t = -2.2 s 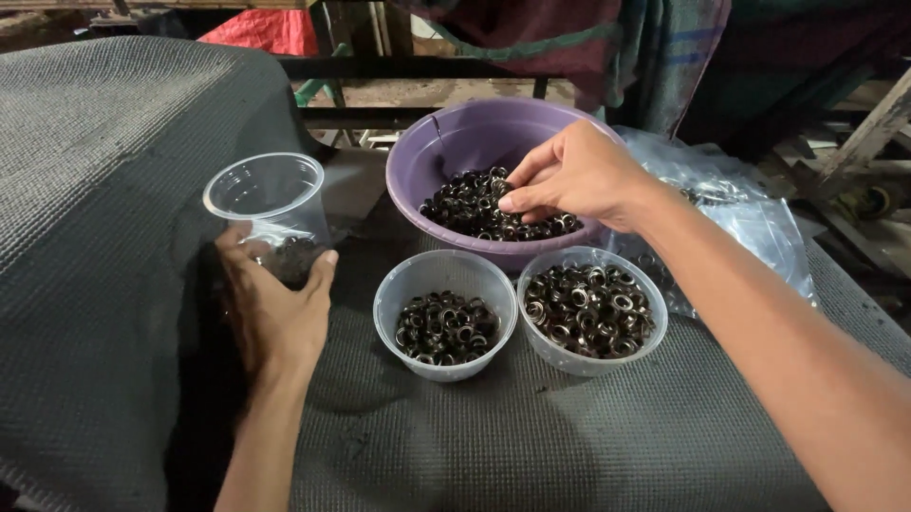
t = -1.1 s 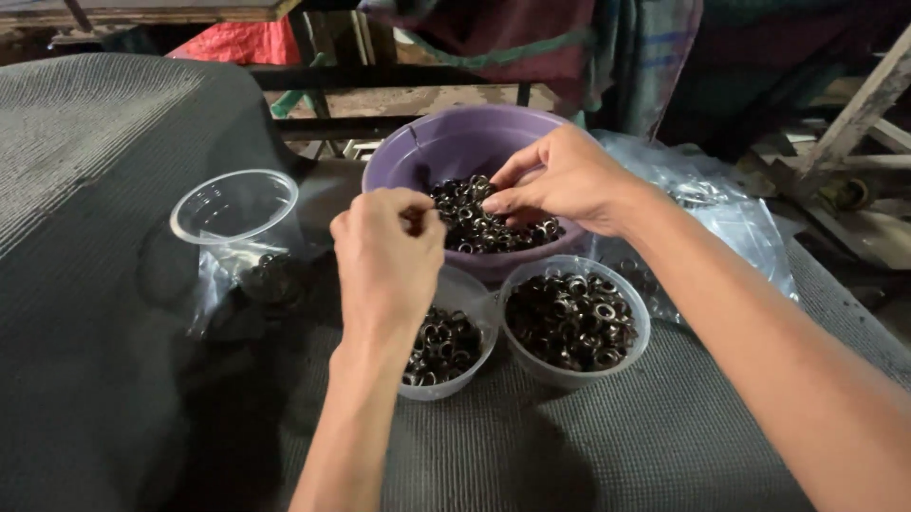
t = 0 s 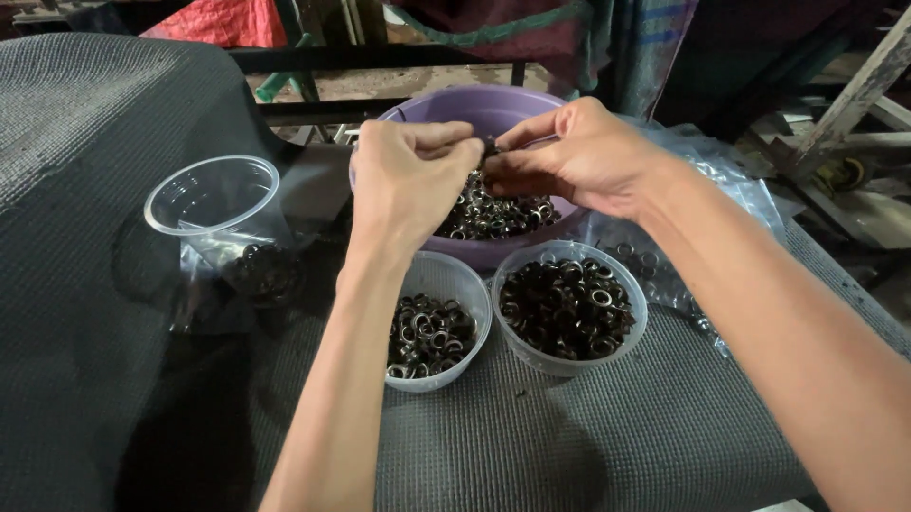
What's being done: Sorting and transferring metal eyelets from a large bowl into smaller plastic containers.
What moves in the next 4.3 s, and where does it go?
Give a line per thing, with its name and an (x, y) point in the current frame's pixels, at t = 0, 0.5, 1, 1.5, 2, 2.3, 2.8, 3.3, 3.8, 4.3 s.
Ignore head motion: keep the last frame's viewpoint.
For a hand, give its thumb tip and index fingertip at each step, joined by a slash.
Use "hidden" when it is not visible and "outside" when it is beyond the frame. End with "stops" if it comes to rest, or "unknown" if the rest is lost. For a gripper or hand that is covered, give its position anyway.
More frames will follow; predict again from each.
small clump of metal eyelets: (488, 151) (490, 160) (489, 161) (472, 161) hidden hidden hidden hidden hidden hidden
single metal eyelet ring: hidden hidden hidden hidden hidden hidden hidden (490, 174) (475, 148) (419, 159)
left hand: (463, 155)/(471, 133) (326, 115)/(330, 107) (334, 113)/(347, 131) (463, 156)/(471, 156) (446, 145)/(451, 143) (441, 139)/(442, 143) (240, 206)/(221, 197) (329, 112)/(341, 126) (491, 166)/(479, 191) (398, 175)/(418, 187)
right hand: (486, 163)/(487, 155) (494, 164)/(489, 151) (493, 170)/(485, 154) (481, 172)/(470, 159) (477, 181)/(469, 166) (455, 149)/(448, 144) (479, 217)/(485, 212) (492, 176)/(496, 181) (474, 147)/(486, 165) (488, 173)/(490, 174)

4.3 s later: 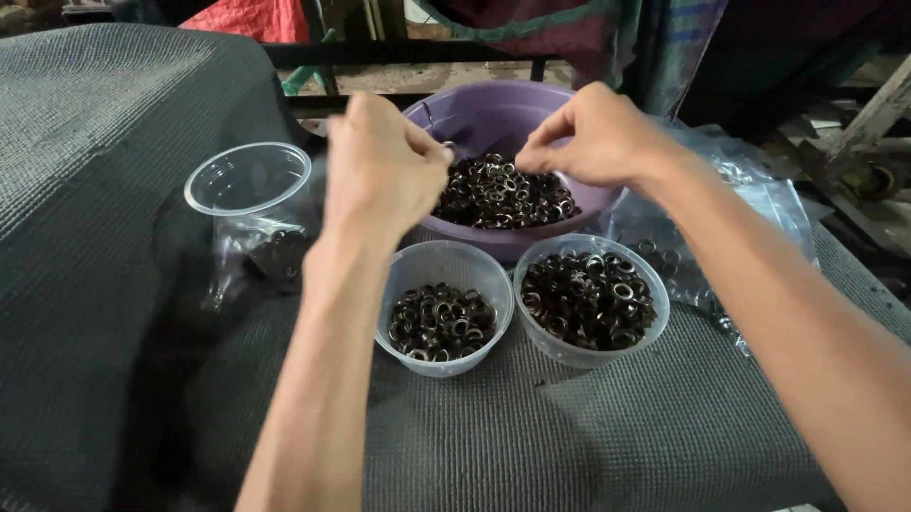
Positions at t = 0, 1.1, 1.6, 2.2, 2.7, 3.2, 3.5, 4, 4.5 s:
left hand: (427, 163)/(447, 176) (369, 139)/(355, 118) (432, 167)/(447, 200) (411, 174)/(426, 173) (406, 184)/(416, 186) (405, 182)/(432, 200) (412, 183)/(435, 197) (427, 197)/(436, 217) (427, 202)/(439, 204)
right hand: (515, 165)/(516, 165) (487, 225)/(474, 226) (480, 222)/(483, 213) (493, 185)/(493, 178) (464, 229)/(456, 211) (509, 161)/(498, 165) (511, 166)/(492, 170) (477, 204)/(514, 206) (480, 179)/(509, 190)

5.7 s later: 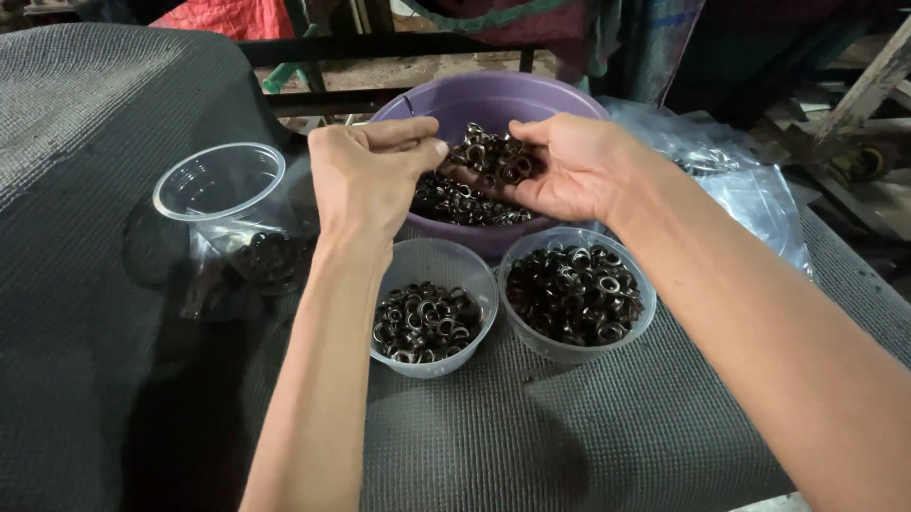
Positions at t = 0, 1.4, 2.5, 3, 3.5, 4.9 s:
handful of dark metal eyelets: (492, 155) (500, 159) (512, 154) (495, 153) (500, 152) (509, 151)
left hand: (437, 153)/(439, 123) (459, 130)/(477, 113) (493, 183)/(499, 153) (425, 163)/(441, 141) (447, 151)/(454, 134) (447, 135)/(458, 135)
right hand: (506, 116)/(491, 147) (501, 128)/(464, 138) (510, 124)/(485, 150) (510, 125)/(482, 137) (512, 125)/(482, 137) (517, 123)/(488, 132)

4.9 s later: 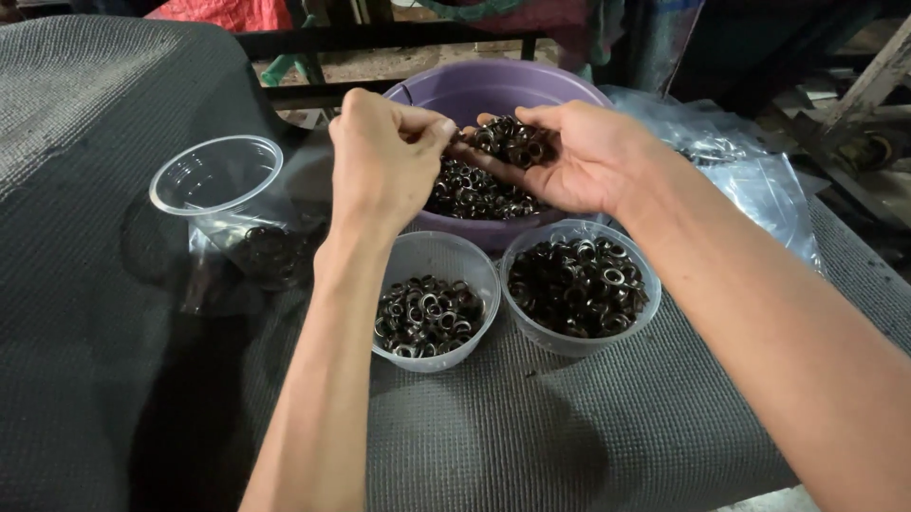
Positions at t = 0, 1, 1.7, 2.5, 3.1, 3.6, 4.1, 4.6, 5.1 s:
left hand: (447, 125)/(458, 125) (449, 146)/(453, 130) (462, 135)/(468, 130) (433, 145)/(449, 121) (445, 150)/(457, 122) (491, 161)/(512, 137) (427, 143)/(434, 115) (496, 157)/(511, 132) (458, 126)/(473, 107)

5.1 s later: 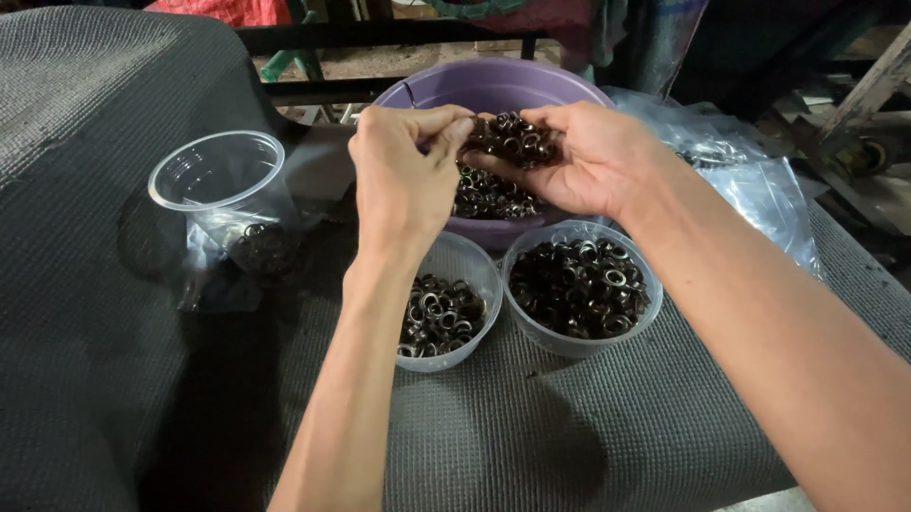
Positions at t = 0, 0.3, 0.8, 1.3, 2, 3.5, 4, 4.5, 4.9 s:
left hand: (463, 125)/(479, 106) (438, 132)/(447, 104) (292, 64)/(315, 61) (507, 116)/(507, 94) (488, 135)/(505, 117) (488, 120)/(480, 102) (473, 108)/(474, 96) (451, 92)/(463, 103) (450, 118)/(451, 103)
right hand: (521, 115)/(487, 130) (523, 118)/(493, 129) (526, 124)/(504, 143) (531, 120)/(511, 122) (528, 127)/(503, 131) (539, 104)/(493, 116) (534, 105)/(492, 115) (528, 109)/(499, 114) (525, 112)/(509, 121)

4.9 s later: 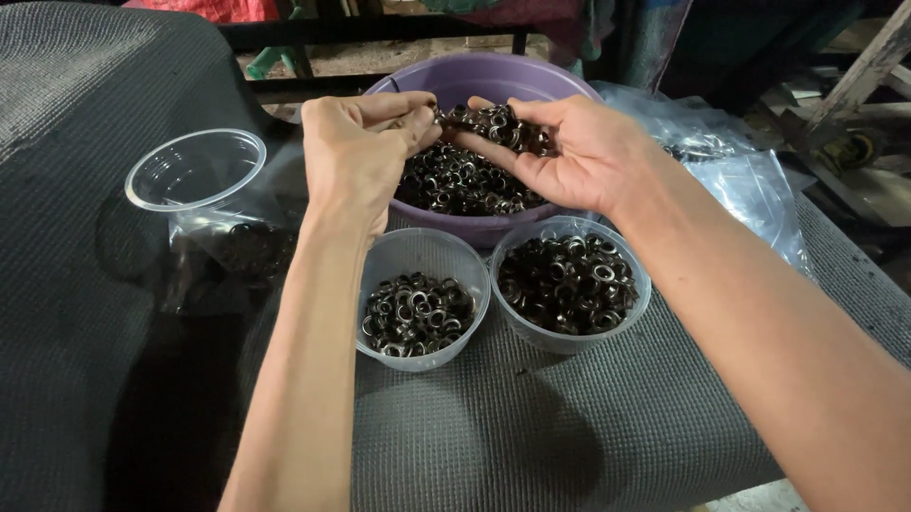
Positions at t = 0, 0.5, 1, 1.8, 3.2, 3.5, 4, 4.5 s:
left hand: (433, 114)/(434, 98) (443, 126)/(432, 101) (452, 119)/(457, 109) (450, 111)/(454, 104) (480, 129)/(482, 109) (466, 128)/(478, 126) (464, 131)/(485, 107) (470, 116)/(470, 104)
right hand: (510, 107)/(495, 116) (513, 106)/(500, 113) (519, 98)/(480, 103) (518, 94)/(472, 105) (533, 83)/(478, 105) (530, 85)/(465, 115) (529, 85)/(477, 109) (523, 100)/(488, 106)

